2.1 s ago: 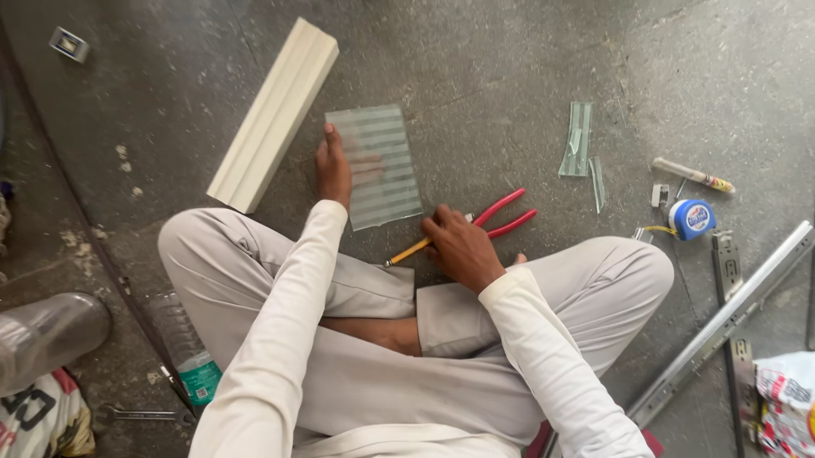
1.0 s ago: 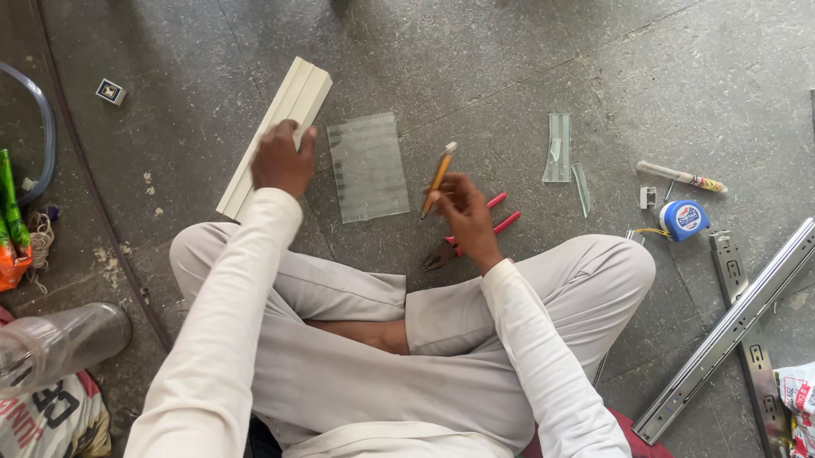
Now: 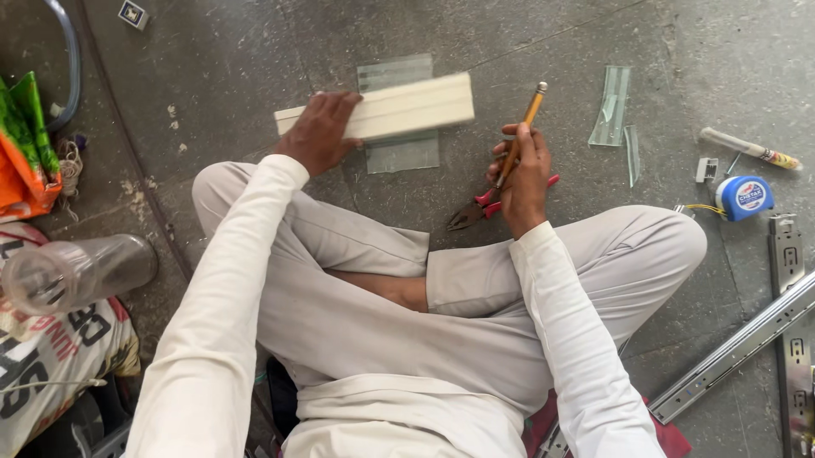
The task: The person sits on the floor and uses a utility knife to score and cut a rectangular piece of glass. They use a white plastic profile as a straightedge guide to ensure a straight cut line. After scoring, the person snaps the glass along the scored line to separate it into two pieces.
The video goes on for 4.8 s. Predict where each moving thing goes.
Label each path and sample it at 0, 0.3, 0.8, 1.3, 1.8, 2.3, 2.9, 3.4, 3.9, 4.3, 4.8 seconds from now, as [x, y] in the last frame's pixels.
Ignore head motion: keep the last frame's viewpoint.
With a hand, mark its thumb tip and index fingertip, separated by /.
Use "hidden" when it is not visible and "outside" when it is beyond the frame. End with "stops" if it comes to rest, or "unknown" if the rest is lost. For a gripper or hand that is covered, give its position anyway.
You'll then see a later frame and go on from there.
white plastic profile: [376, 112] [386, 124] [385, 92] [378, 116] [380, 122] stops
yellow-handled glass cutter: [518, 140] [517, 139] [518, 134] [509, 137] [510, 128] [526, 141] [422, 184] [403, 202] [402, 196] [399, 193] [396, 192]
left hand: [361, 146]/[356, 97] [372, 154]/[371, 110] [381, 134]/[351, 110] [400, 139]/[357, 120] [381, 129]/[351, 131] [377, 124]/[365, 132] [373, 124]/[363, 126] [373, 121]/[364, 123] [380, 116]/[360, 110] [379, 106]/[356, 103] [373, 104]/[357, 99]
right hand: [526, 127]/[507, 131] [519, 126]/[505, 131] [512, 128]/[505, 131] [502, 132]/[496, 134] [501, 132]/[498, 119] [504, 130]/[480, 130] [421, 187]/[417, 149] [410, 200]/[391, 163] [409, 199]/[392, 159] [409, 195]/[392, 155] [407, 190]/[390, 152]

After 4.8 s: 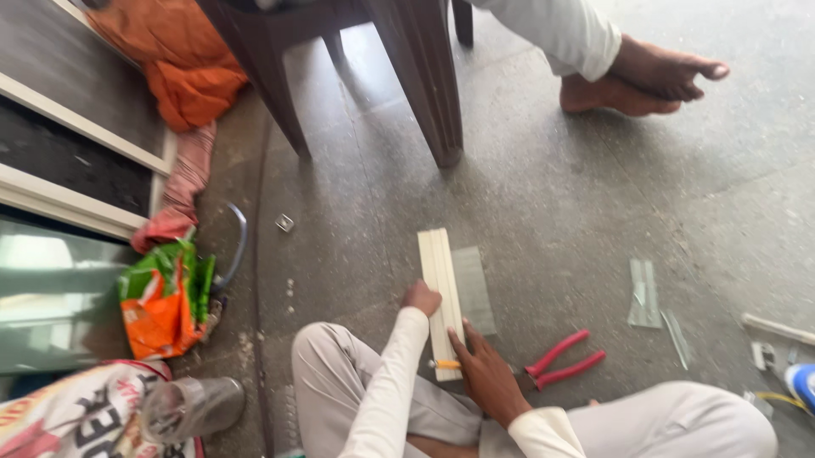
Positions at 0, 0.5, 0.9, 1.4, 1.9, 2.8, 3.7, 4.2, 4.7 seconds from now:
white plastic profile: [442, 304] [442, 303] [445, 302] [447, 303] [446, 302] [449, 302] [452, 302] stops
yellow-handled glass cutter: [456, 365] [459, 370] [502, 354] [511, 342] [520, 334] [535, 328] [506, 294] [482, 278] [479, 280]
left hand: [438, 288]/[426, 283] [456, 293]/[428, 292] stops
right hand: [466, 364]/[451, 328] [468, 365]/[454, 331] [476, 346]/[481, 330] [487, 331]/[492, 334] [503, 318]/[499, 325] [540, 315]/[517, 310] [505, 285]/[496, 279] [472, 269]/[473, 263] [471, 276]/[471, 264]

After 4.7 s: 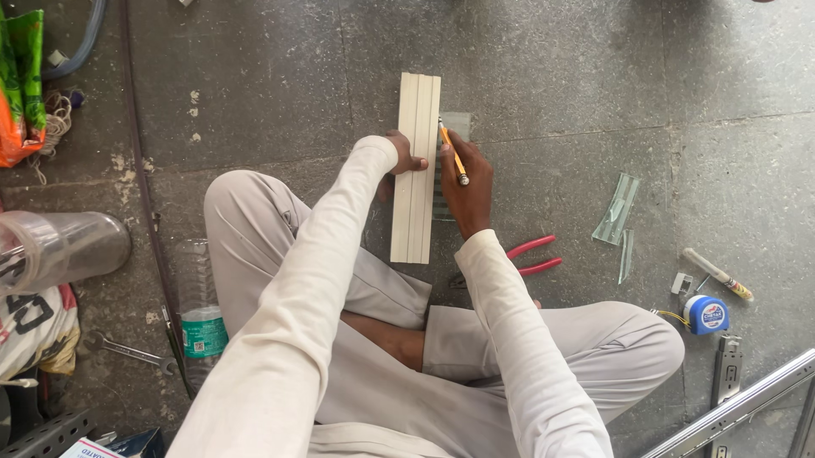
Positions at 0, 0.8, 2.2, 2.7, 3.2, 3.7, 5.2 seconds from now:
white plastic profile: [415, 169] [413, 171] [413, 178] [412, 182] [413, 185] stops
left hand: [424, 162]/[385, 131] [427, 168]/[387, 169] [424, 173]/[397, 160] [425, 178]/[405, 165] [425, 183]/[405, 174] [427, 188]/[403, 176] [430, 187]/[403, 180]
right hand: [448, 146]/[449, 131] [443, 139]/[445, 125] [445, 137]/[443, 131] [443, 143]/[443, 137] [442, 140]/[442, 134] [446, 136]/[443, 138] [443, 150]/[443, 152]

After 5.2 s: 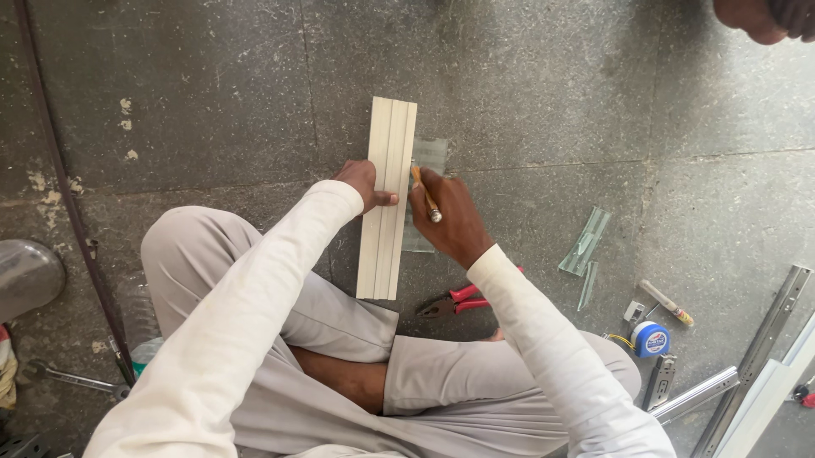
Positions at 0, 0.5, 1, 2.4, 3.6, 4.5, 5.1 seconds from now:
yellow-handled glass cutter: [425, 193] [424, 204] [421, 218] [418, 252] [415, 267] stops
right hand: [414, 184]/[414, 182] [411, 195]/[413, 197] [409, 212]/[411, 199] [408, 246]/[409, 242] [405, 258]/[412, 269] stops

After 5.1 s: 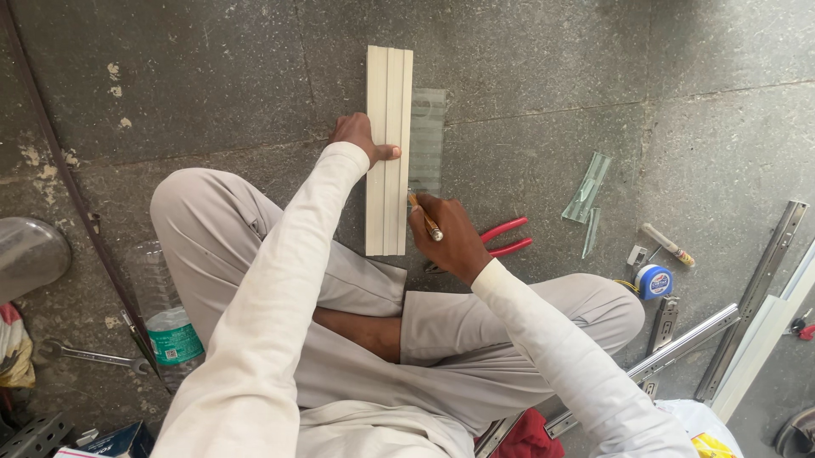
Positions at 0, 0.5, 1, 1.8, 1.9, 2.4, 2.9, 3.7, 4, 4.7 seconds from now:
striped rectangular glass pane: [425, 145] [425, 145] [425, 145] [425, 145] [425, 145] [411, 155] [413, 155] [414, 158] [420, 160] [412, 156]
white plastic profile: [388, 151] [389, 151] [388, 149] [323, 122] [312, 119] stops
yellow-handled glass cutter: [424, 216] [425, 217] [474, 258] [492, 289] [493, 292] [484, 297] [471, 295] [384, 273] [370, 240] [378, 234]
left hand: [405, 153]/[374, 135] [403, 154]/[373, 135] [403, 150]/[376, 128] [333, 115]/[302, 108] [320, 111]/[290, 102] [388, 163]/[385, 67] [382, 167]/[396, 65] [382, 165]/[392, 59] [384, 168]/[390, 68] [409, 97]/[387, 77]
right hand: [414, 207]/[417, 220] [415, 209]/[419, 221] [466, 260]/[457, 262] [516, 298]/[487, 286] [515, 300]/[485, 286] [505, 302]/[472, 288] [497, 288]/[451, 289] [392, 240]/[366, 229] [382, 219]/[369, 205] [394, 221]/[375, 203]

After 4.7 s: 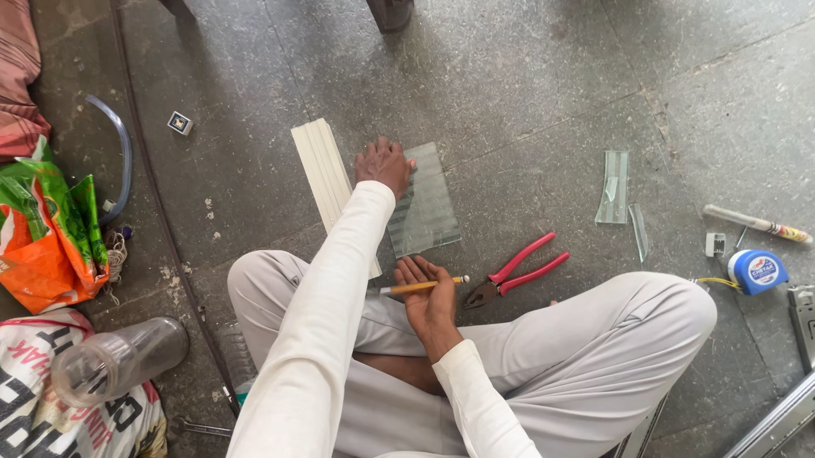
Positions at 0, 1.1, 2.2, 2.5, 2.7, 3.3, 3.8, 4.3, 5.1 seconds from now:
striped rectangular glass pane: [418, 201] [420, 199] [394, 226] [390, 218] [384, 221] [416, 264] [413, 264] [368, 217] [343, 220]
yellow-handled glass cutter: [424, 286] [416, 282] [448, 399] [425, 392] [442, 344] [475, 301] [500, 278] [513, 307] [479, 293]
left hand: [415, 158]/[395, 150] [412, 159]/[393, 146] [393, 184]/[389, 180] [363, 201]/[361, 198] [364, 229]/[366, 226] [350, 267]/[394, 264] [395, 258]/[406, 250] [380, 233]/[382, 224] [370, 229]/[380, 223]
right hand: [435, 269]/[417, 258] [436, 269]/[418, 255] [439, 348]/[391, 360] [412, 334]/[375, 334] [444, 289]/[422, 282] [448, 278]/[453, 281] [467, 258]/[473, 258] [506, 273]/[499, 259] [494, 304]/[476, 277]

